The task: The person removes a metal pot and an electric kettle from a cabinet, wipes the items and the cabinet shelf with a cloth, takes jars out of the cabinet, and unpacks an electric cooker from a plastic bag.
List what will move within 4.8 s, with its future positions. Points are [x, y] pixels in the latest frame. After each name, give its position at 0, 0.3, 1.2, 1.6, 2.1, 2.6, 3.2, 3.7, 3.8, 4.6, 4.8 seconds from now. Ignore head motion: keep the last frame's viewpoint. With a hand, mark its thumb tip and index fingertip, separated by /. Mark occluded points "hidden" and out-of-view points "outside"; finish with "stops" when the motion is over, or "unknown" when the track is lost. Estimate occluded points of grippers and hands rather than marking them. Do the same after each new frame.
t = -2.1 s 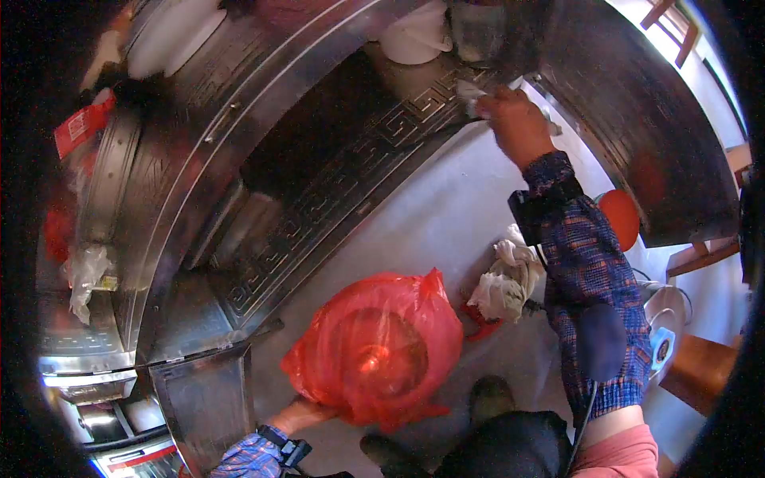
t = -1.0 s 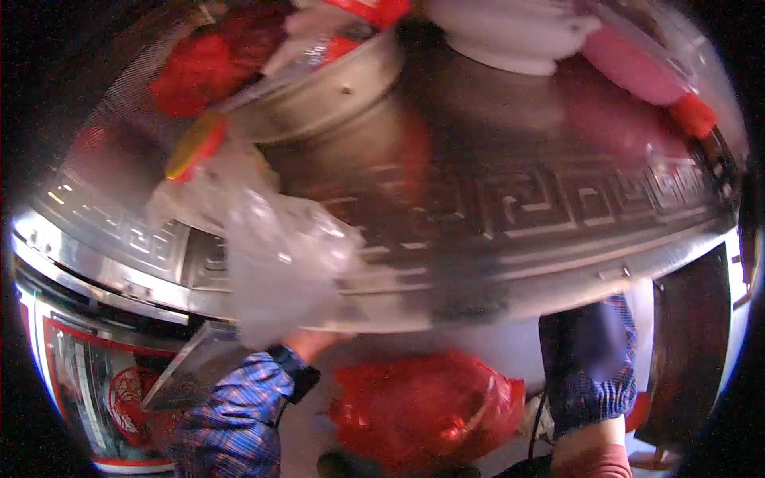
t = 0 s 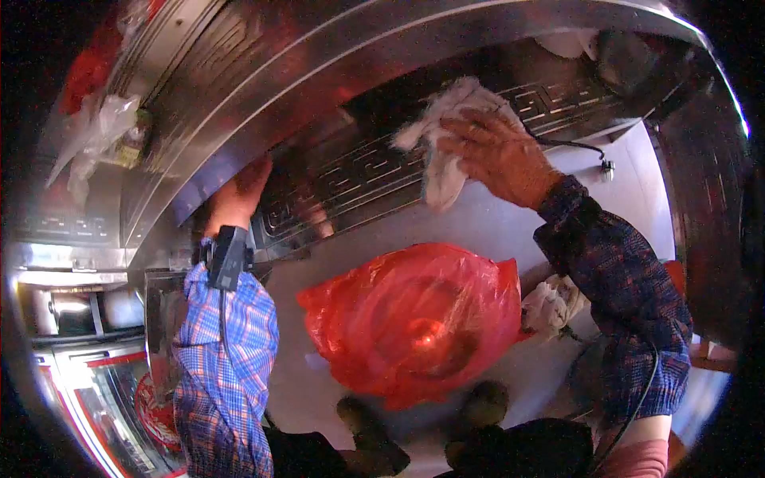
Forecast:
white wiping cloth: [448, 131] [458, 133] [450, 129] [346, 183] hidden hidden hidden hidden [319, 253] [467, 115] [394, 199]
rectangular metal tray: [301, 146] [290, 132] [457, 71] [457, 71] [457, 71] [457, 71] [457, 71] [457, 71] [457, 71] [457, 71] [452, 57]
left hand: [225, 153]/[242, 146] [258, 148]/[260, 146] [362, 160]/[361, 141] [47, 298]/[34, 272] [58, 296]/[44, 293] [76, 256]/[55, 263] [66, 262]/[52, 262] [58, 252]/[47, 257] [66, 252]/[47, 261] [344, 105]/[346, 107] [347, 90]/[357, 100]
right hand: [459, 171]/[437, 149] [466, 157]/[448, 134] [460, 156]/[440, 133] [365, 216]/[334, 211] [144, 152]/[136, 143] [149, 141]/[145, 133] [179, 144]/[178, 135] [221, 177]/[217, 165] [279, 197]/[271, 186] [473, 133]/[471, 115] [410, 181]/[401, 166]

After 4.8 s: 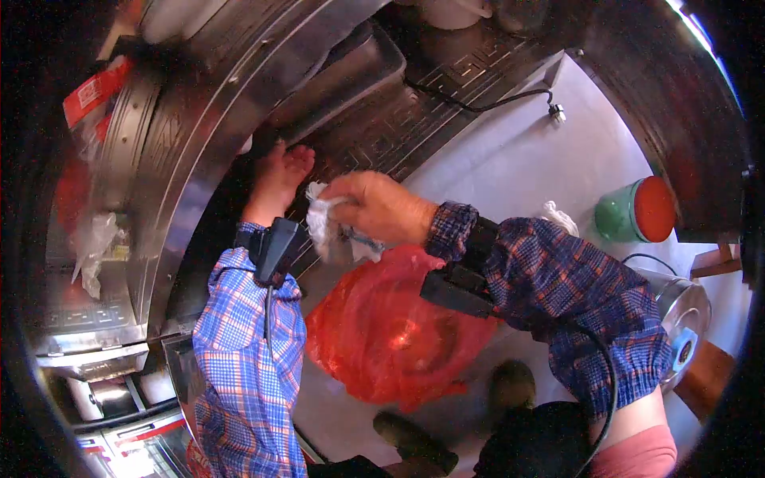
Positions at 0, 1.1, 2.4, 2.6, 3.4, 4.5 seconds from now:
white wiping cloth: [329, 225] [369, 151] [467, 104] [436, 130] [459, 137] [449, 111]
rectangular metal tray: [338, 84] [247, 170] [263, 166] stops
black power cord with plug: [490, 108] [490, 108] [531, 117] [503, 120] [355, 151] [271, 210]
left hand: [280, 141]/[293, 146] [236, 211]/[233, 211] [436, 148]/[442, 115] [396, 154]/[395, 136] [254, 138]/[267, 124] [188, 281]/[220, 303]
right hand: [333, 205]/[328, 195] [377, 167]/[360, 147] [473, 123]/[467, 101] [448, 150]/[439, 121] [459, 125]/[457, 115] [451, 104]/[449, 92]

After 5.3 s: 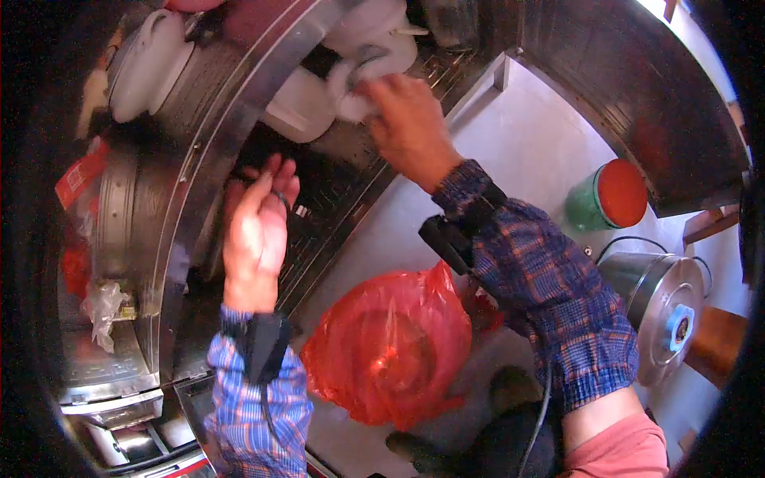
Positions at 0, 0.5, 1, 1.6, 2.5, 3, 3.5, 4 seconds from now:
white wiping cloth: [365, 81] [409, 101] [401, 102] [405, 97] [410, 89] [348, 150] stops
black power cord with plug: [281, 201] [298, 192] [260, 274] [246, 311] [248, 315] [254, 287] [254, 286] [262, 312]
white electric cooker base: [299, 105] [309, 112] [304, 191] [268, 226] [275, 223] [274, 203] [272, 205] [283, 201]
white ceramic inner pot with handle: hidden [261, 101] [253, 187] [237, 256] [236, 246] [236, 218] [236, 220] [234, 204]
white plastic tub with handle: [373, 26] [373, 26] [373, 26] [373, 26] [373, 26] [374, 35] [331, 58] [301, 77]
left hand: [259, 173]/[256, 159] [255, 119]/[263, 117] [235, 237]/[250, 222] [214, 272]/[234, 293] [214, 273]/[232, 292] [217, 246]/[240, 245] [217, 245]/[242, 256] [222, 261]/[232, 247]
right hand: [373, 120]/[366, 90] [401, 126]/[387, 105] [393, 131]/[379, 109] [299, 114]/[290, 104] [409, 107]/[390, 85] [361, 96]/[364, 57] [324, 83]/[324, 64] [358, 163]/[342, 148]

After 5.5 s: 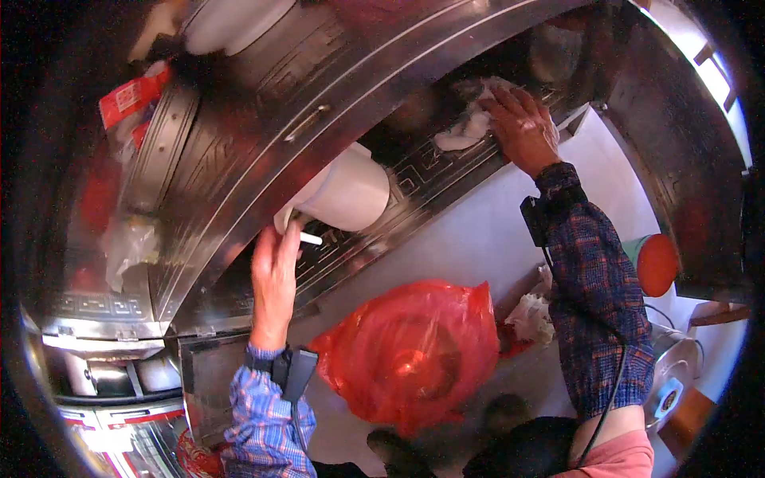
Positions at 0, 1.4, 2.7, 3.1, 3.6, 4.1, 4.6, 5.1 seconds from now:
white wiping cloth: [476, 117] [498, 113] stops
black power cord with plug: hidden hidden [311, 258] [333, 259] [345, 260] stops
white electric cooker base: [350, 191] [353, 227] [512, 262] [508, 256] stops
white ceramic inner pot with handle: [305, 191] [324, 201] [514, 236] [509, 240] [508, 244] [508, 241] [521, 253] [481, 250]
white ceramic lid with knob: hidden [300, 194] [517, 219] [511, 233] [510, 240] [602, 166] [600, 185] [606, 186]
left hand: [286, 223]/[294, 225] [250, 233]/[269, 248] [475, 296]/[470, 230] [478, 289]/[481, 238] [466, 288]/[466, 261] [482, 282]/[484, 262] [484, 285]/[492, 266] [431, 307]/[439, 278]
right hand: [497, 120]/[486, 97] [363, 239]/[358, 145] [516, 293]/[544, 185] [511, 282]/[535, 198] [561, 240]/[560, 196] [614, 177]/[599, 152] [617, 189]/[608, 164] [624, 192]/[615, 170]

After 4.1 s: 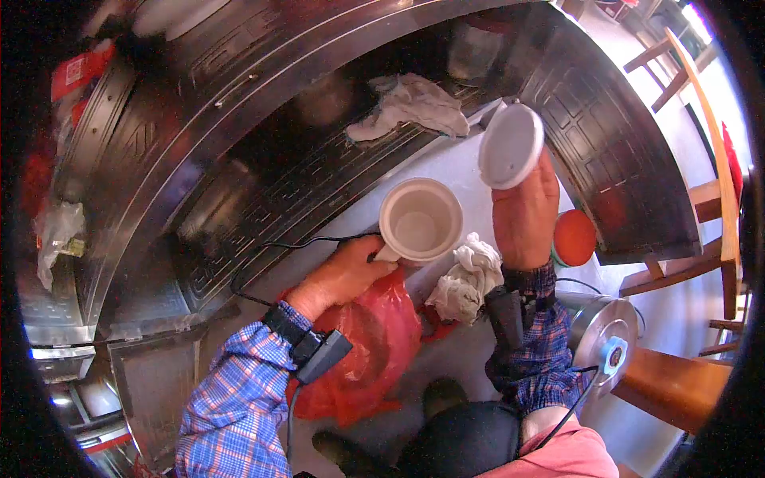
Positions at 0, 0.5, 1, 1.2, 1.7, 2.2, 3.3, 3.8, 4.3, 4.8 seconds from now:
white ceramic inner pot with handle: [421, 221] [433, 227] [393, 214] [347, 215] [340, 234] [395, 188] [421, 215] [419, 218] [413, 223] [415, 226]
white ceramic lid with knob: [510, 146] [510, 166] [516, 168] [511, 167] [508, 166] [506, 166] [504, 168] [483, 172] [417, 215] [415, 218]
left hand: [398, 262]/[398, 244] [400, 261]/[406, 245] [349, 278]/[355, 250] [307, 296]/[314, 275] [266, 319]/[276, 307] [361, 247]/[361, 253] [388, 254]/[386, 242] [391, 254]/[391, 235] [392, 261]/[388, 246] [374, 259]/[367, 240]
right hand: [520, 149]/[506, 130] [526, 166]/[517, 145] [534, 170]/[524, 151] [532, 170]/[521, 149] [532, 167]/[519, 147] [530, 167]/[516, 146] [527, 168]/[511, 145] [507, 167]/[489, 143] [423, 222]/[427, 196] [413, 225]/[408, 196]

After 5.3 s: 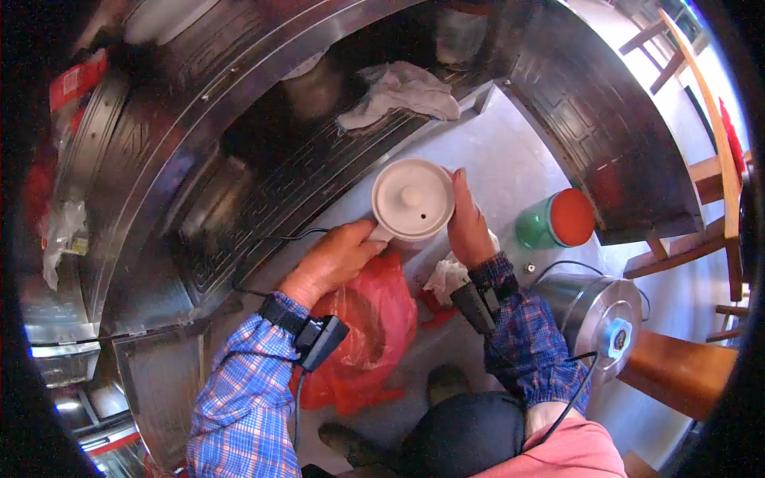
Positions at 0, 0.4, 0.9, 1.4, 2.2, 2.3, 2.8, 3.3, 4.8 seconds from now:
black power cord with plug: [263, 240] [276, 239] [326, 249] [331, 242] [368, 194] stops
white electric cooker base: [412, 219] [414, 198] [403, 202] [414, 201] [438, 230] [439, 231] [440, 233] [432, 236] [436, 230]
white ceramic inner pot with handle: [412, 203] [419, 174] [420, 178] [436, 177] [421, 223] [421, 226] [412, 227] [403, 229] [420, 221]
white ceramic lid with knob: [412, 197] [421, 167] [430, 167] [445, 168] [407, 218] [406, 222] [389, 223] [383, 224] [413, 216]
left hand: [382, 244]/[384, 229] [361, 230]/[366, 216] [308, 249]/[312, 235] [315, 233]/[312, 222] [425, 261]/[406, 167] [416, 260]/[414, 167] [378, 258]/[409, 177] [372, 259]/[395, 178] [399, 223]/[389, 176]
right hand: [460, 177]/[435, 165] [480, 127]/[458, 122] [423, 204]/[463, 136] [439, 213]/[484, 152] [442, 253]/[453, 220] [437, 267]/[452, 234] [454, 256]/[452, 238] [439, 259]/[434, 236] [442, 252]/[477, 191]

